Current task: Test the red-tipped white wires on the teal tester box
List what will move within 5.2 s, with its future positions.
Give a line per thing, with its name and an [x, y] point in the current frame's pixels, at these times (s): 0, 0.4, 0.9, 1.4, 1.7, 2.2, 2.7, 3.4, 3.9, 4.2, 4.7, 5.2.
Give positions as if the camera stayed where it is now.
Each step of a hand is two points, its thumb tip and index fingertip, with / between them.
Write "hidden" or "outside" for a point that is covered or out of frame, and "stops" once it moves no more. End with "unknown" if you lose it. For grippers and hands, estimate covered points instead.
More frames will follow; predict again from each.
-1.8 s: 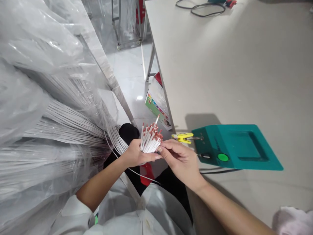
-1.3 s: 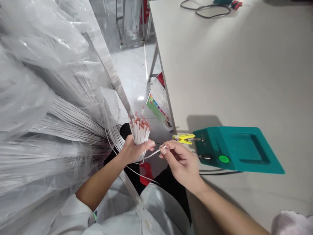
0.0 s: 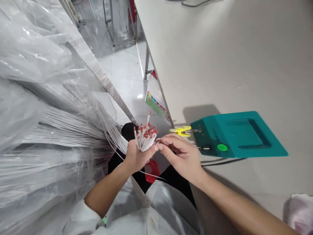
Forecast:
bundle of red-tipped white wires: [146, 139] [148, 141] [144, 141] [144, 143] [141, 142] [144, 143] [139, 145] [135, 142] [138, 139] [139, 139] [136, 139] [145, 143]
left hand: [159, 146]/[155, 149] [161, 146]/[157, 151] [158, 144]/[156, 148] [158, 145]/[157, 150] [156, 143]/[155, 147] [158, 145]/[158, 151] [154, 148]/[154, 152] [152, 153]/[151, 153] [155, 147]/[154, 148] [157, 146]/[156, 148] [153, 144]/[153, 144] [160, 149]/[158, 154]
right hand: [159, 145]/[158, 144] [163, 143]/[159, 146] [164, 144]/[159, 142] [163, 144]/[161, 148] [166, 144]/[160, 142] [163, 144]/[160, 146] [165, 148]/[161, 149] [157, 151]/[155, 151] [160, 145]/[156, 146] [163, 143]/[159, 145] [168, 144]/[161, 144] [165, 150]/[160, 149]

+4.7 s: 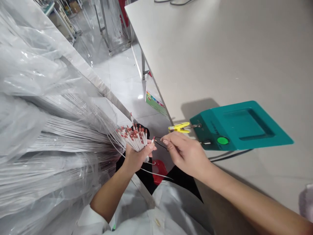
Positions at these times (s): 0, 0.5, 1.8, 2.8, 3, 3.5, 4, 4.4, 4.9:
bundle of red-tipped white wires: [136, 140] [145, 143] [150, 132] [157, 127] [157, 127] [148, 131] [156, 142] [147, 136] [150, 139]
left hand: [152, 144]/[153, 144] [159, 148]/[159, 153] [165, 139]/[163, 130] [173, 134]/[169, 128] [172, 134]/[168, 128] [163, 138]/[160, 136] [167, 150]/[166, 146] [161, 146]/[159, 143] [163, 151]/[160, 148]
right hand: [168, 142]/[160, 143] [165, 148]/[159, 148] [190, 131]/[185, 122] [188, 127]/[188, 126] [184, 130]/[178, 118] [179, 136]/[177, 124] [169, 143]/[171, 148] [170, 166]/[174, 162] [161, 141]/[161, 144]

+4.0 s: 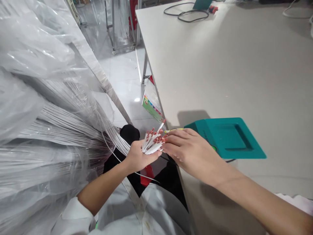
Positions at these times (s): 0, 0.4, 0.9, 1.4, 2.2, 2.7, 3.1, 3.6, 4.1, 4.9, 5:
bundle of red-tipped white wires: [152, 143] [144, 136] [147, 140] [144, 137] [147, 134] [140, 134] [144, 142] [130, 137] [133, 138] [142, 142] [139, 141]
left hand: [162, 152]/[161, 148] [156, 148]/[154, 144] [158, 152]/[155, 150] [158, 145]/[156, 144] [157, 150]/[151, 154] [154, 144]/[151, 150] [156, 154]/[152, 157] [144, 147]/[144, 148] [149, 146]/[148, 152] [157, 148]/[155, 153] [155, 148]/[154, 152]
right hand: [165, 146]/[165, 151] [163, 167]/[166, 164] [158, 143]/[157, 145] [160, 147]/[158, 148] [166, 154]/[162, 154] [172, 146]/[166, 142] [158, 150]/[155, 155] [148, 143]/[145, 144] [153, 144]/[149, 145] [158, 145]/[158, 148] [158, 143]/[155, 148]

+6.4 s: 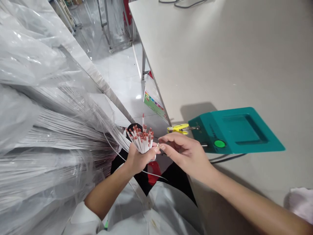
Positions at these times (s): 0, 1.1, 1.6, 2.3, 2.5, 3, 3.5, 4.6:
bundle of red-tipped white wires: [142, 141] [148, 143] [147, 142] [152, 127] [154, 127] [157, 127] [147, 129] [142, 133]
left hand: [159, 147]/[158, 151] [161, 151]/[158, 155] [161, 150]/[159, 153] [169, 136]/[166, 126] [172, 136]/[168, 126] [172, 136]/[168, 130] [163, 138]/[160, 134] [159, 144]/[156, 144]
right hand: [162, 145]/[161, 145] [169, 149]/[167, 151] [169, 149]/[167, 149] [196, 127]/[187, 131] [199, 126]/[188, 130] [183, 134]/[178, 116] [184, 138]/[176, 130] [171, 158]/[169, 161]

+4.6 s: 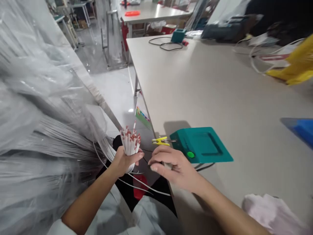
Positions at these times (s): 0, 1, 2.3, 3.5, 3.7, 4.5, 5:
bundle of red-tipped white wires: [131, 144] [130, 146] [136, 151] [132, 153] [135, 154] [137, 156] [124, 157]
left hand: [144, 154]/[142, 155] [142, 152]/[142, 153] [141, 163]/[139, 166] [142, 160]/[142, 163] [142, 158]/[141, 162] [144, 160]/[144, 159] [140, 165]/[139, 167]
right hand: [152, 165]/[150, 168] [145, 156]/[141, 154] [148, 161]/[143, 160] [145, 156]/[144, 161] [148, 162]/[144, 160] [149, 157]/[144, 157] [142, 162]/[141, 163]

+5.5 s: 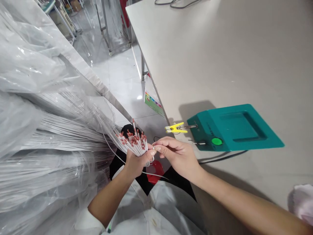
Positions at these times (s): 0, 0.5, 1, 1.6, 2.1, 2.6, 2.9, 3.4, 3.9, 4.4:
bundle of red-tipped white wires: [136, 144] [137, 142] [141, 145] [141, 145] [147, 140] [149, 127] [151, 126] [155, 125] [148, 129] [148, 140]
left hand: [153, 150]/[152, 150] [153, 147]/[154, 149] [156, 150]/[157, 156] [155, 152]/[156, 154] [159, 150]/[159, 151] [164, 137]/[163, 128] [168, 133]/[165, 126] [170, 134]/[166, 129] [163, 137]/[159, 134] [158, 149]/[157, 149]
right hand: [156, 146]/[155, 149] [163, 149]/[160, 152] [160, 149]/[157, 147] [160, 149]/[158, 151] [173, 144]/[170, 141] [186, 125]/[184, 129] [189, 122]/[187, 130] [184, 126]/[180, 122] [174, 138]/[176, 120] [159, 146]/[158, 142]

